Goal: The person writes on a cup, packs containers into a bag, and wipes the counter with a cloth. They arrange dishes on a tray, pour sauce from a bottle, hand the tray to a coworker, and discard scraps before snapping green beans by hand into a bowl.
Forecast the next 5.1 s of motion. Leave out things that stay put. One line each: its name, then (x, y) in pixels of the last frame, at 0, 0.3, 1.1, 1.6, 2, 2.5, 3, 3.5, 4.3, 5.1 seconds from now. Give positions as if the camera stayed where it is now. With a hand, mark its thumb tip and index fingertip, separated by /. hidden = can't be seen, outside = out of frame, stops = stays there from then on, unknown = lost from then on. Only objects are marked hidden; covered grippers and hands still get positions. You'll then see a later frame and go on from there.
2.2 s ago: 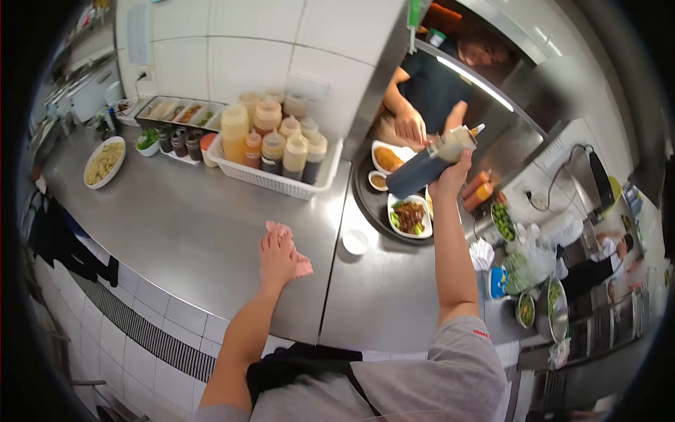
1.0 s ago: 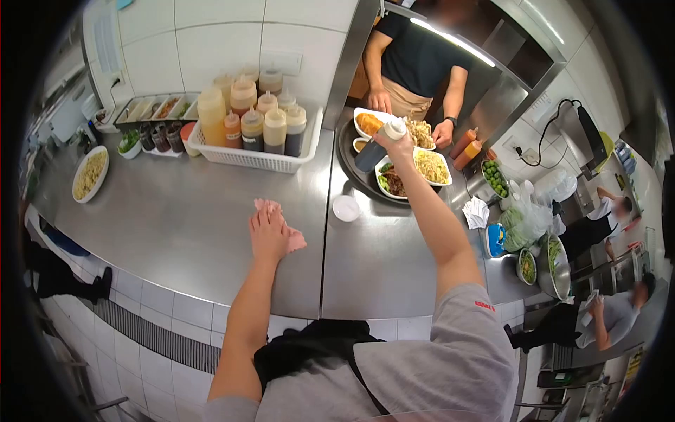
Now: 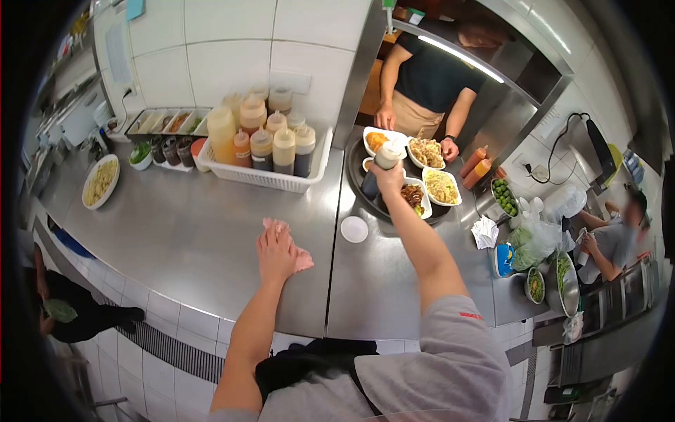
squeeze bottle of dark sauce: (381, 168) (407, 197) (396, 222) (398, 220) (397, 220) (399, 225) (396, 234) (392, 199) (313, 116) (313, 116)
right hand: (370, 163)/(393, 153) (396, 192)/(406, 178) (385, 218)/(382, 210) (386, 218)/(387, 214) (388, 218)/(386, 213) (391, 221)/(389, 218) (395, 237)/(396, 229) (385, 187)/(393, 174) (330, 137)/(333, 122) (360, 234)/(348, 199)

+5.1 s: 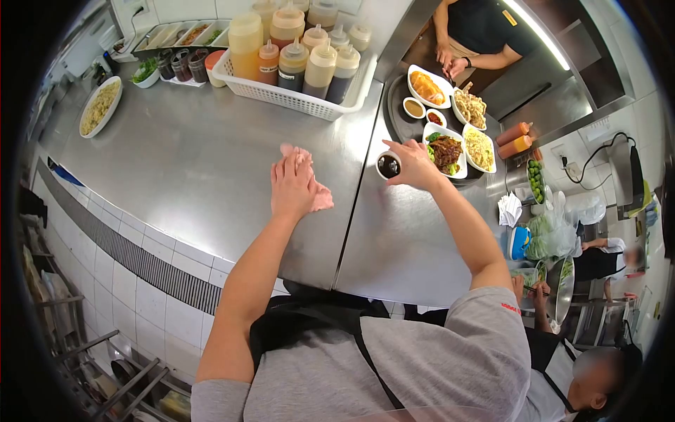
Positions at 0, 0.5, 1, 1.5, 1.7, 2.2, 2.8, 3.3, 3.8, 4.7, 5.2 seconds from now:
small white sauce cup: (388, 166) (406, 125) (406, 122) (406, 124) (407, 125) (409, 126) (416, 122) stops
pink cloth: (308, 179) (308, 179) (307, 178) (308, 177) (308, 178) (308, 178) (307, 178) (305, 177) (317, 192) (314, 182) (315, 182)
white paper order ticket: hidden hidden hidden hidden hidden hidden hidden hidden (283, 128) (473, 215) (510, 206)
right hand: (392, 180)/(386, 139) (407, 136)/(409, 105) (407, 133)/(413, 107) (407, 136)/(413, 110) (407, 137)/(415, 113) (409, 139)/(416, 115) (406, 114)/(413, 96) unknown

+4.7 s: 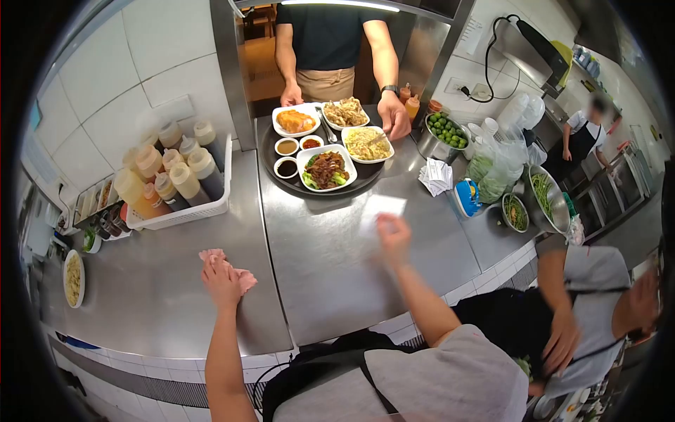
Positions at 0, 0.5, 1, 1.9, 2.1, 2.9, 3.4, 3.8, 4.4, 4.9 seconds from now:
pink cloth: (230, 271) (230, 271) (230, 272) (300, 259) (402, 255) (434, 259) stops
white paper order ticket: (382, 214) (435, 173) stops
small steel bowl: (515, 213) (515, 213) (515, 213) (515, 213) (515, 213) (521, 229) (575, 279) (590, 267) (601, 222) (590, 194)
pile of green vegetable scraps: (515, 213) (515, 213) (515, 213) (515, 213) (515, 213) (522, 230) (574, 279) (589, 268) (602, 222) (588, 198)
left hand: (229, 266)/(223, 254) (229, 266)/(222, 253) (229, 265)/(222, 252) (307, 252)/(298, 243) (409, 253)/(402, 237) (436, 254)/(432, 234) (536, 252)/(538, 243) (501, 286)/(496, 285) (563, 212)/(560, 209) (560, 269)/(557, 272)
right hand: (381, 219)/(381, 214) (437, 165)/(442, 164) (366, 203)/(369, 202) (496, 224)/(495, 218) (504, 231)/(502, 229) (527, 237)/(521, 240) (576, 288)/(572, 285) (588, 278)/(584, 276) (600, 228)/(599, 227) (589, 201)/(590, 193)

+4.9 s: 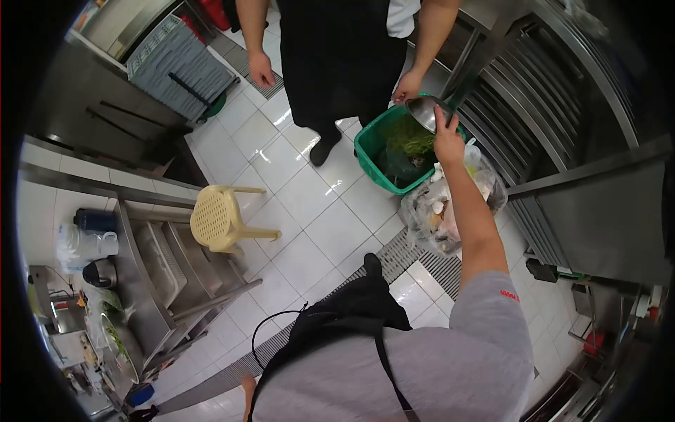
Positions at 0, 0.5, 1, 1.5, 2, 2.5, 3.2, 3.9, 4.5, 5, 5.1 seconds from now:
pink cloth: (122, 365) (122, 365) (122, 365) (122, 365) (122, 365) (122, 365) (122, 365) (121, 365) (121, 338) (124, 364) (122, 364)
small steel bowl: (427, 113) (412, 151) (378, 184) (226, 349) (187, 386) (128, 367) (119, 363) (107, 378) (112, 374) (114, 370) (114, 367)
pile of green vegetable scraps: (408, 139) (404, 162) (404, 162) hidden hidden hidden hidden hidden hidden hidden hidden
left hand: (253, 372)/(251, 372) (277, 398)/(277, 398) (297, 399)/(296, 398) (320, 412)/(322, 411) (305, 415)/(309, 414) (270, 420)/(276, 418) (118, 368)/(120, 366) (111, 383)/(113, 382) (116, 381)/(117, 381) (115, 376)/(116, 376) (114, 374)/(115, 373)
right hand: (444, 130)/(438, 103) (428, 156)/(423, 136) (392, 188)/(392, 190) (236, 344)/(242, 345) (189, 383)/(192, 381) (131, 371)/(131, 367) (140, 383)/(138, 380) (121, 368)/(118, 364) (115, 335)/(112, 332) (123, 366)/(122, 364) (123, 367)/(121, 365)

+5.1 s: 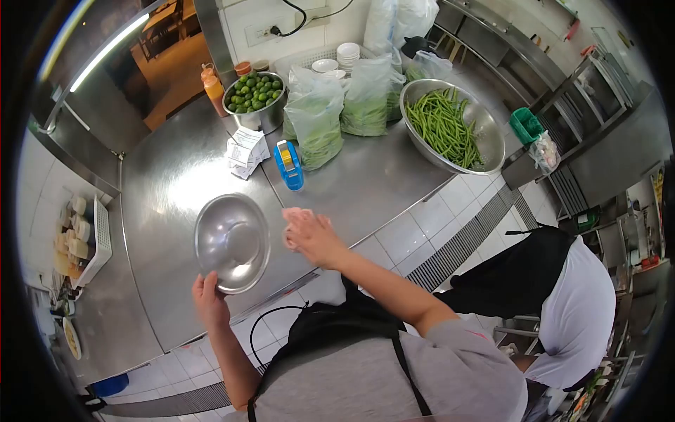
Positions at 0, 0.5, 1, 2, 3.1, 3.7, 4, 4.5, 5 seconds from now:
pink cloth: (301, 227) (376, 168) (355, 184) (427, 189) (415, 178) (429, 175) stops
small steel bowl: (232, 244) (283, 229) (311, 214) (311, 214) (351, 180) (351, 173) stops
left hand: (209, 270)/(214, 268) (260, 243)/(259, 253) (366, 85)/(350, 66) (377, 70)/(370, 67) (347, 201)/(326, 198) (444, 141)/(447, 132) (429, 124)/(423, 120) (444, 122)/(432, 106) (469, 86)/(466, 72)
right hand: (299, 234)/(295, 229) (374, 177)/(371, 166) (362, 193)/(355, 183) (435, 196)/(430, 182) (422, 186)/(418, 174) (462, 112)/(461, 113) (441, 123)/(441, 123) (463, 84)/(462, 87) (477, 72)/(473, 71)

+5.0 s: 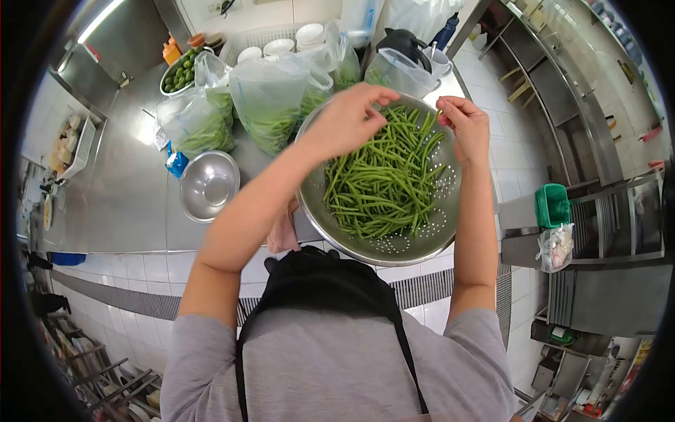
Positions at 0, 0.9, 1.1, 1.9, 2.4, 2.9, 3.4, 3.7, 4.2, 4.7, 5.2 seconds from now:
single green bean: hidden (388, 165) (371, 174) (205, 185) stops
single green bean: hidden hidden hidden hidden hidden hidden hidden (350, 168) (297, 162) (218, 191) hidden
single green bean: hidden hidden hidden hidden hidden hidden hidden hidden hidden (357, 169) (315, 166)
left hand: (386, 121)/(396, 93) (367, 167)/(365, 167) (357, 169)/(359, 171) (361, 175)/(361, 172) (336, 151)/(332, 144) (269, 152)/(266, 148) (325, 179)/(333, 181) (326, 183)/(332, 184) (271, 158)/(275, 151) (349, 180)/(340, 172) (303, 148)/(298, 143)
right hand: (443, 101)/(440, 98) (439, 171)/(438, 170) (436, 172)/(436, 169) (430, 174)/(430, 171) (431, 176)/(430, 174) (427, 177)/(428, 174) stops

